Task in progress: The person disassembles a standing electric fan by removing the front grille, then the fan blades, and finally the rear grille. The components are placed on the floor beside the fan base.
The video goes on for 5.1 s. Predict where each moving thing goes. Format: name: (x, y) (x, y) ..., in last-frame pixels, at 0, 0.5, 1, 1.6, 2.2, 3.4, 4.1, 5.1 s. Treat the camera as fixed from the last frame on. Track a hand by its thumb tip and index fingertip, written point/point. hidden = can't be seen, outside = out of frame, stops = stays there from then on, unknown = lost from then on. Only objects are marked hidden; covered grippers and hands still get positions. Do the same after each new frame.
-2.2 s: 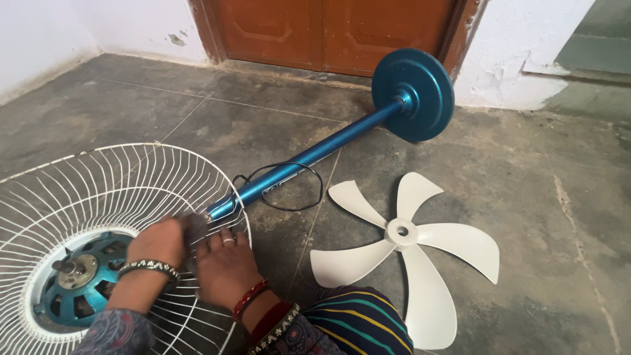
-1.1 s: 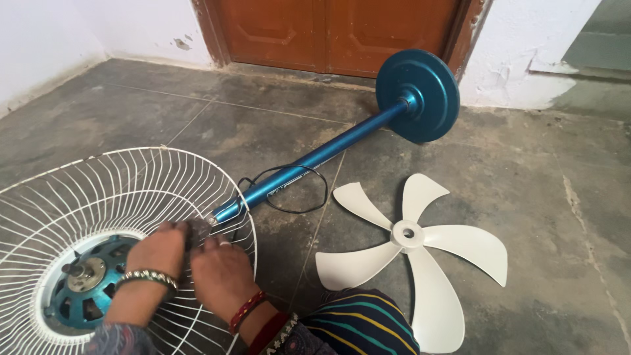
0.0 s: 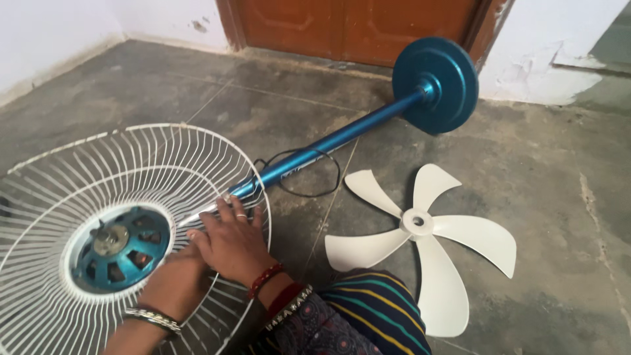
gray cleaning cloth: hidden (133, 310) (78, 350) (19, 331) outside outside outside outside
left hand: (203, 279)/(212, 258) (131, 334)/(138, 299) outside/(87, 342) outside/(17, 354) outside outside outside outside
right hand: (191, 234)/(204, 218) (178, 330)/(164, 277) (170, 353)/(144, 317) outside outside/(26, 321) (4, 326)/outside outside outside

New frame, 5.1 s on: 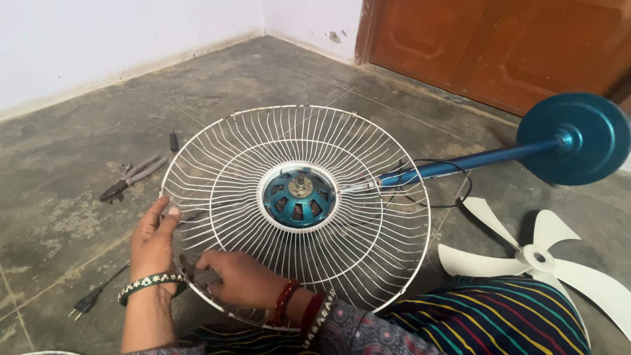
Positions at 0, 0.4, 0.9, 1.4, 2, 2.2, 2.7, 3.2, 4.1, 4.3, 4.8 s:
gray cleaning cloth: (198, 273) (212, 247) (228, 218) (224, 227) (223, 254) (228, 228) hidden hidden (219, 227) (227, 225) (223, 236)
left hand: (176, 212)/(166, 199) (188, 222)/(168, 211) (225, 235)/(211, 223) (224, 232)/(208, 219) (222, 236)/(209, 224) (220, 236)/(210, 223) (213, 226)/(207, 210) (199, 226)/(204, 214) (213, 234)/(209, 226) stops
right hand: (214, 289)/(202, 270) (175, 262)/(174, 235) (231, 240)/(229, 222) (230, 253)/(227, 229) (234, 274)/(228, 255) (235, 253)/(236, 218) (206, 278)/(196, 265) (198, 287)/(192, 271) (226, 267)/(230, 222) (235, 252)/(243, 219) (242, 246)/(228, 228)

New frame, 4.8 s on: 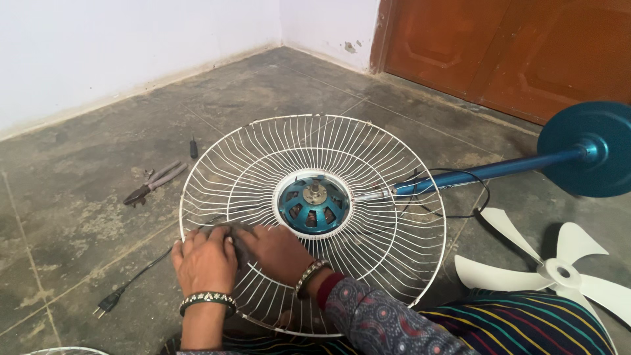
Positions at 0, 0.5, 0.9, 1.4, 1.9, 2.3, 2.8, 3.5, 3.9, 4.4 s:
gray cleaning cloth: (240, 242) (238, 259) (236, 250) (244, 260) (236, 258) (260, 231) (260, 248) (259, 273) (264, 253) (270, 245)
left hand: (228, 240)/(226, 230) (220, 252)/(226, 241) (225, 242)/(219, 232) (229, 241)/(223, 230) (231, 244)/(226, 236) (232, 244)/(225, 235) (232, 249)/(237, 242) (248, 264)/(246, 242) (249, 272)/(247, 244) (261, 272)/(258, 236)
right hand: (257, 252)/(245, 234) (252, 278)/(243, 264) (237, 277)/(240, 236) (266, 258)/(259, 250) (253, 282)/(237, 262) (280, 230)/(273, 208) (253, 287)/(246, 274) (284, 279)/(263, 259) (287, 250)/(277, 238) (286, 242)/(288, 239)

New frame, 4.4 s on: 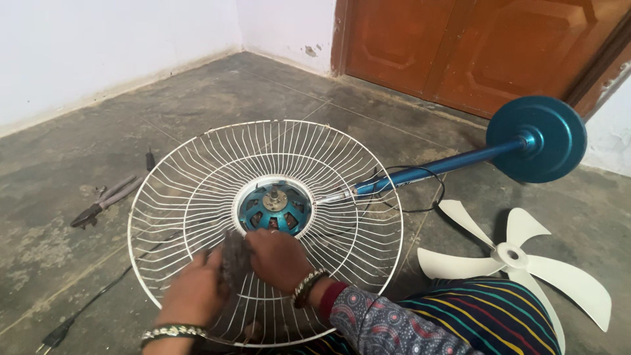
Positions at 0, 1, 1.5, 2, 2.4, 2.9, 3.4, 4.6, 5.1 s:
gray cleaning cloth: (235, 258) (283, 236) (291, 240) (322, 220) (331, 197) (294, 233) (239, 211) hidden (338, 211)
left hand: (226, 287)/(221, 250) (263, 254)/(267, 247) (277, 255)/(282, 241) (313, 240)/(318, 230) (325, 209)/(328, 199) (278, 259)/(282, 237) (233, 223)/(233, 206) (332, 191)/(329, 187) (333, 221)/(334, 214)
right hand: (251, 254)/(252, 250) (316, 289)/(298, 246) (320, 282)/(312, 234) (319, 281)/(326, 226) (318, 280)/(327, 229) (309, 296)/(295, 252) (302, 298)/(288, 251) (314, 260)/(319, 213) (321, 280)/(324, 257)

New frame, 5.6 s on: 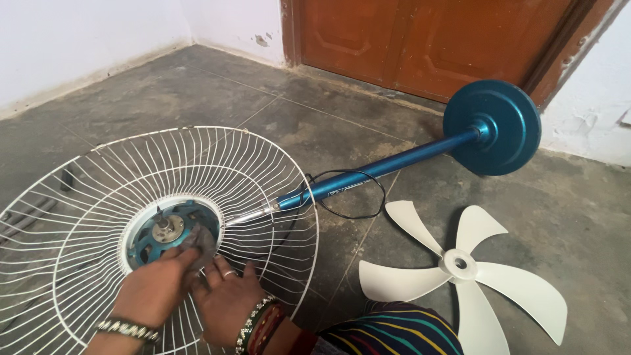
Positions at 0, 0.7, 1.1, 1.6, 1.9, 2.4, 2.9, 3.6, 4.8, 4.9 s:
gray cleaning cloth: (200, 247) (190, 263) (173, 273) (156, 281) (166, 271) (159, 292) (175, 297) (169, 285) (163, 273) (164, 274)
left hand: (189, 279)/(196, 256) (151, 312)/(176, 275) (153, 316)/(175, 278) (127, 307)/(140, 278) (168, 311)/(177, 271) (140, 317)/(133, 290) (140, 329)/(151, 302) (168, 313)/(169, 301) (153, 309)/(169, 274) (148, 312)/(168, 280)
right hand: (203, 338)/(198, 277) (208, 340)/(203, 275) (198, 340)/(192, 275) (194, 349)/(171, 293) outside/(178, 307) (214, 324)/(207, 262) (214, 323)/(198, 276) (217, 322)/(191, 295) (223, 314)/(204, 269) (223, 313)/(204, 269)

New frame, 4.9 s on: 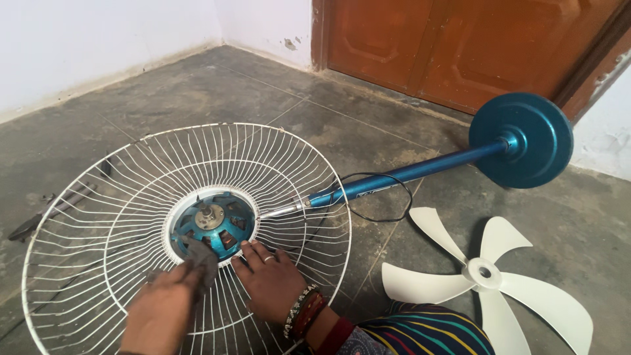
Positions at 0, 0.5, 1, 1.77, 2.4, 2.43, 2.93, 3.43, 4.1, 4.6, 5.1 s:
gray cleaning cloth: (200, 260) (176, 247) (177, 246) (201, 246) (187, 244) (189, 243) (201, 244) (264, 229) (184, 282) (185, 256) (254, 180)
left hand: (185, 295)/(203, 266) (169, 293)/(186, 254) (187, 295)/(206, 267) (235, 277)/(251, 242) (245, 262)/(256, 251) (248, 258)/(258, 248) (268, 205)/(274, 202) (266, 214)/(279, 210) (174, 275)/(182, 261) (227, 281)/(234, 246) (269, 192)/(259, 180)
right hand: (253, 302)/(236, 259) (254, 299)/(237, 258) (252, 301)/(235, 257) (256, 303)/(259, 243) (258, 303)/(272, 237) (258, 304)/(272, 238) (259, 290)/(254, 260) (259, 293)/(258, 259) (223, 320)/(211, 287) (231, 314)/(235, 251) (240, 304)/(247, 245)

